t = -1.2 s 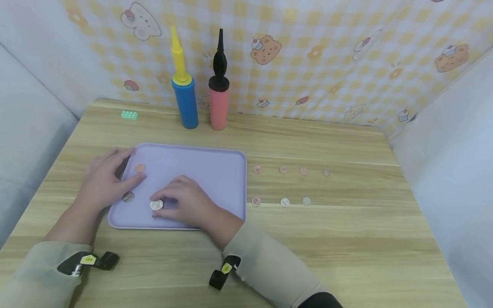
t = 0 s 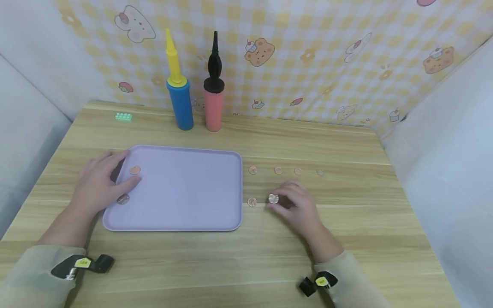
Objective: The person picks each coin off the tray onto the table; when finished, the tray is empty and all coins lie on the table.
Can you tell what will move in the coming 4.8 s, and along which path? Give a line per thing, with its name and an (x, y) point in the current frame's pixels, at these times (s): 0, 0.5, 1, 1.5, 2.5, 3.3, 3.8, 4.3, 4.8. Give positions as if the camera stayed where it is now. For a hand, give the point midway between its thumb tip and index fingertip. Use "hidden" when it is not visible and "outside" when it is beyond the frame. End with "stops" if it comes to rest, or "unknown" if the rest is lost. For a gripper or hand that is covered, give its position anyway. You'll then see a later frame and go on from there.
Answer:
silver coin: (273, 198) (316, 198) (323, 199) (321, 199) hidden (321, 200) stops
right hand: (266, 202) (310, 200) (320, 203) (320, 201) (312, 191) (222, 198) (180, 210) (145, 207) (118, 204)

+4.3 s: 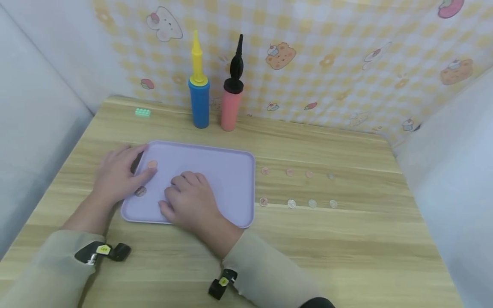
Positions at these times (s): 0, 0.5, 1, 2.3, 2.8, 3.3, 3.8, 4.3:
silver coin: (140, 192) (140, 192) (141, 195) hidden (151, 199) (151, 204) (179, 203) (212, 201)
right hand: (163, 200) (137, 196) (138, 200) (137, 207) (140, 199) (142, 207) (170, 207) (204, 205)

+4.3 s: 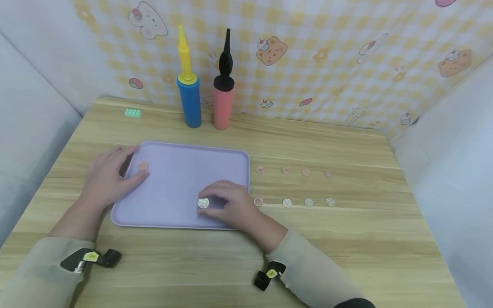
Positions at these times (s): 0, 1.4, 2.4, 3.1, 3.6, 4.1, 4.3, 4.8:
silver coin: (203, 203) (363, 200) (361, 202) (360, 204) stops
right hand: (195, 207) (357, 201) (358, 203) (355, 196) (318, 182) (260, 177) (237, 177) (192, 183)

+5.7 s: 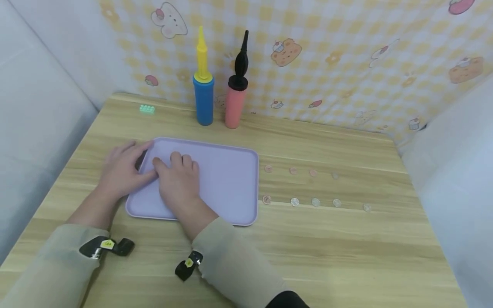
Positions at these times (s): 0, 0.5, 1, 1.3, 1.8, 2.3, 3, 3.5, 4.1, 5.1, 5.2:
copper coin: (163, 166) (166, 168) (168, 168) (169, 167) (167, 168) (168, 168) (181, 177) (209, 177) (268, 177) (362, 176) (364, 177)
right hand: (154, 165) (163, 165) (164, 168) (161, 166) (158, 170) (161, 164) (172, 177) (202, 178) (261, 178) (357, 175) (360, 176)

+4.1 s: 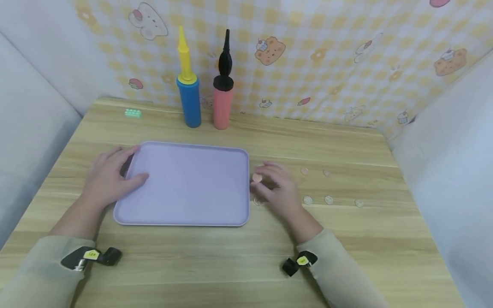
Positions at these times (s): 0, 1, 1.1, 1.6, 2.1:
copper coin: (257, 177) (352, 172) (355, 173) hidden hidden
right hand: (250, 179) (348, 172) stops

